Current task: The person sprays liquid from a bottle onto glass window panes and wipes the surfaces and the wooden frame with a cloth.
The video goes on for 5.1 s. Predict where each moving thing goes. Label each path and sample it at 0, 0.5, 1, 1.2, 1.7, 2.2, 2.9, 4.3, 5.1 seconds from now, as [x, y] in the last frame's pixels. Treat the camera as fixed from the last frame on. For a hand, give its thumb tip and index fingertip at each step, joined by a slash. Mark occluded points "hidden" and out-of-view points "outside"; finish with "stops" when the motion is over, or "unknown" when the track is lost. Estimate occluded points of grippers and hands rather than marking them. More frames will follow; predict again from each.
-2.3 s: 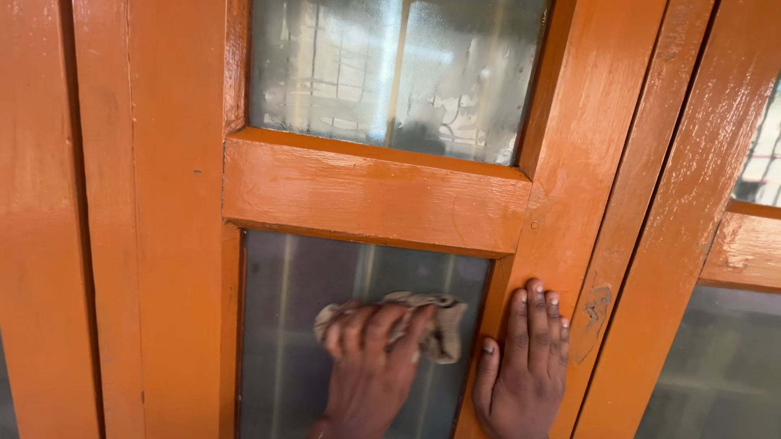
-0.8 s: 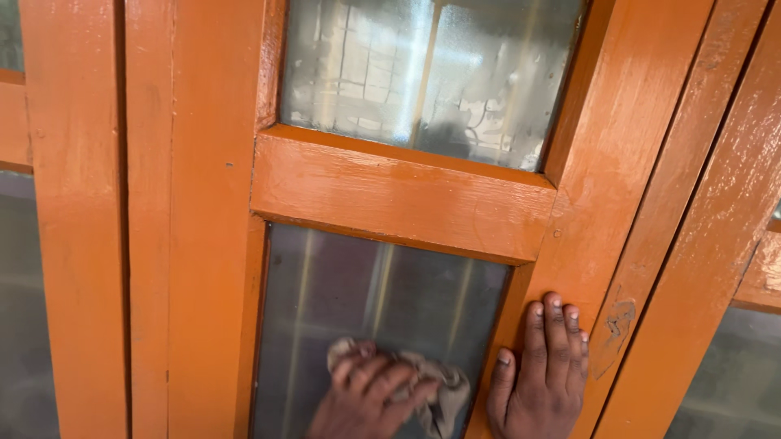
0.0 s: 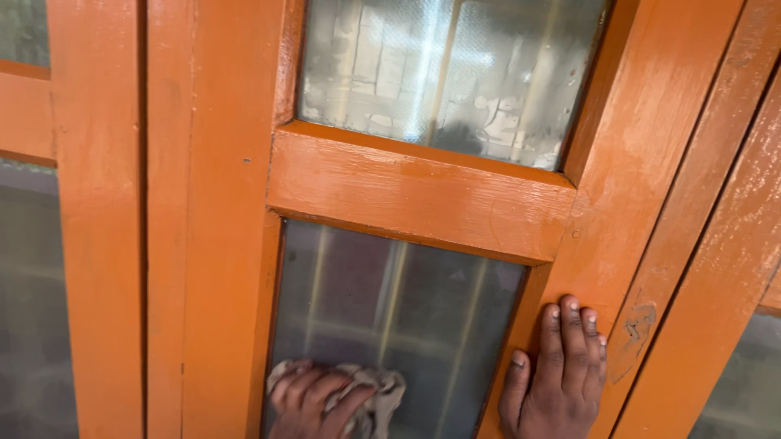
crumpled beige cloth: [344, 394] [419, 362] [379, 365] [348, 379] [308, 367] [309, 426] [308, 383] [347, 435] [339, 425]
left hand: [361, 395]/[370, 380] [430, 377]/[449, 354] [385, 402]/[398, 318] [347, 411]/[360, 318] [274, 358]/[297, 329] [260, 249]/[263, 186] [265, 265]/[268, 200] [244, 358]/[248, 303] [242, 366]/[249, 315]
right hand: [525, 351]/[554, 312] [515, 357]/[542, 320] [378, 400]/[380, 359] [368, 393]/[371, 345] [297, 378]/[304, 345] [280, 426]/[287, 409] [290, 389]/[295, 365] outside/[338, 428] outside/[334, 421]

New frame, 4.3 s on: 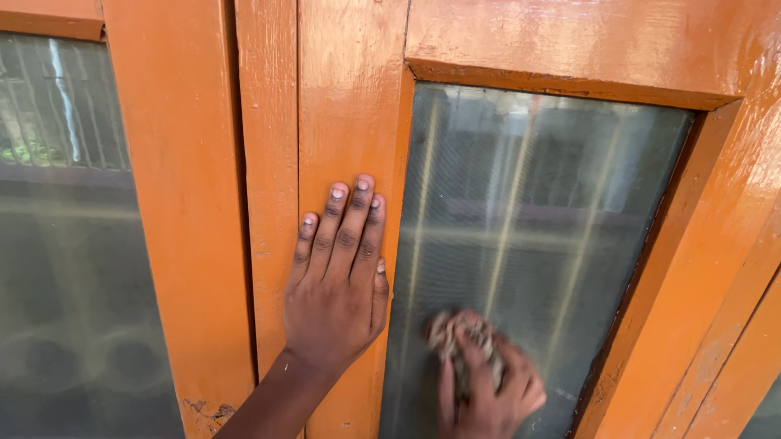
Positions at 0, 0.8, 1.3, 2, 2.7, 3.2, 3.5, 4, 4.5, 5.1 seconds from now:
crumpled beige cloth: [464, 346] [457, 337] [444, 428] [415, 391] outside [458, 415] outside outside outside outside
left hand: [373, 265]/[372, 199] [369, 276]/[372, 215] [369, 276]/[370, 216] [372, 338]/[366, 288] [371, 395]/[363, 362] [371, 395]/[363, 360] [368, 396]/[363, 362] [357, 394]/[364, 355] [334, 401]/[358, 362] [329, 432]/[350, 389]
right hand: [441, 365]/[455, 340] [432, 357]/[453, 333] [428, 421]/[435, 406] [398, 400]/[407, 381] outside [434, 429]/[435, 400] outside/[419, 433] outside outside outside

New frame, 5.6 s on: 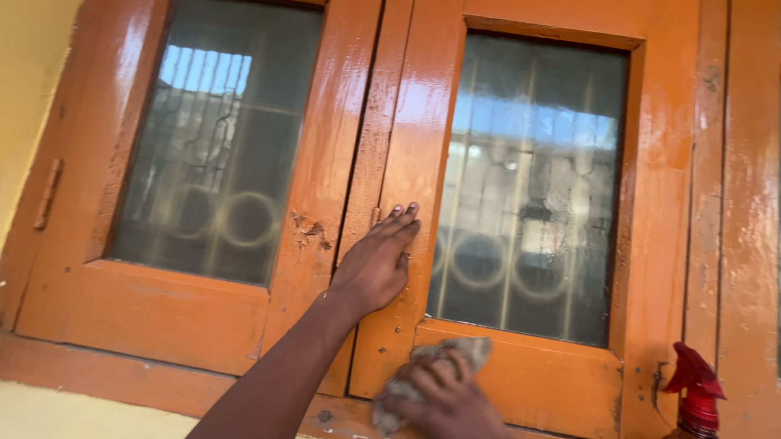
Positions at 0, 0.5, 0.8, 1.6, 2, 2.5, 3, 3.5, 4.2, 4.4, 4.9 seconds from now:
crumpled beige cloth: [427, 376] [435, 389] [529, 360] [489, 334] [568, 342] [500, 309] [488, 283] [504, 292] [584, 190] [536, 178] [583, 159]
left hand: [397, 255]/[416, 223] [403, 270]/[417, 225] [407, 298]/[416, 245] [413, 307]/[418, 259] [412, 307]/[419, 259] [416, 308]/[418, 259] [415, 308]/[415, 262] [417, 303]/[417, 258] [448, 266]/[462, 226] [449, 265]/[456, 220] [463, 260]/[453, 208]
right hand: [403, 411]/[380, 390] [402, 425]/[391, 399] [497, 362]/[496, 333] [462, 323]/[473, 310] [538, 331]/[552, 316] [487, 314]/[487, 289] [472, 293]/[473, 266] [487, 297]/[489, 268] [556, 185]/[570, 160] [512, 179]/[522, 150] [551, 154]/[562, 128]

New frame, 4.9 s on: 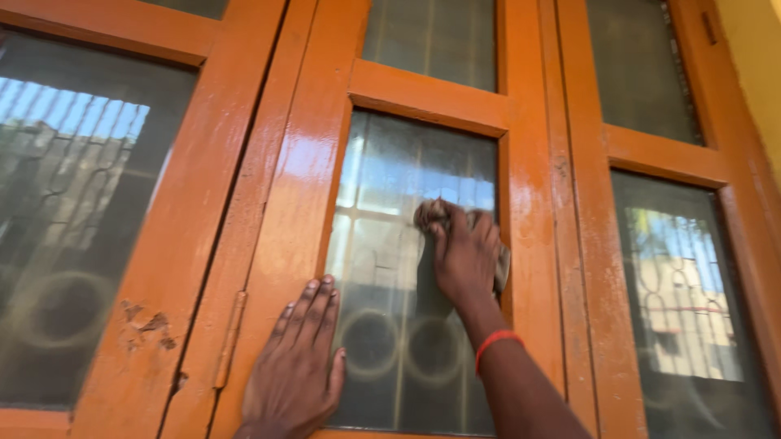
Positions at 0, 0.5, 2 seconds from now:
crumpled beige cloth: [460, 235] [459, 236] outside
left hand: [341, 350]/[330, 289] [343, 351]/[329, 293] [294, 423]/[314, 363]
right hand: [430, 229]/[440, 205] [447, 242]/[454, 217] outside

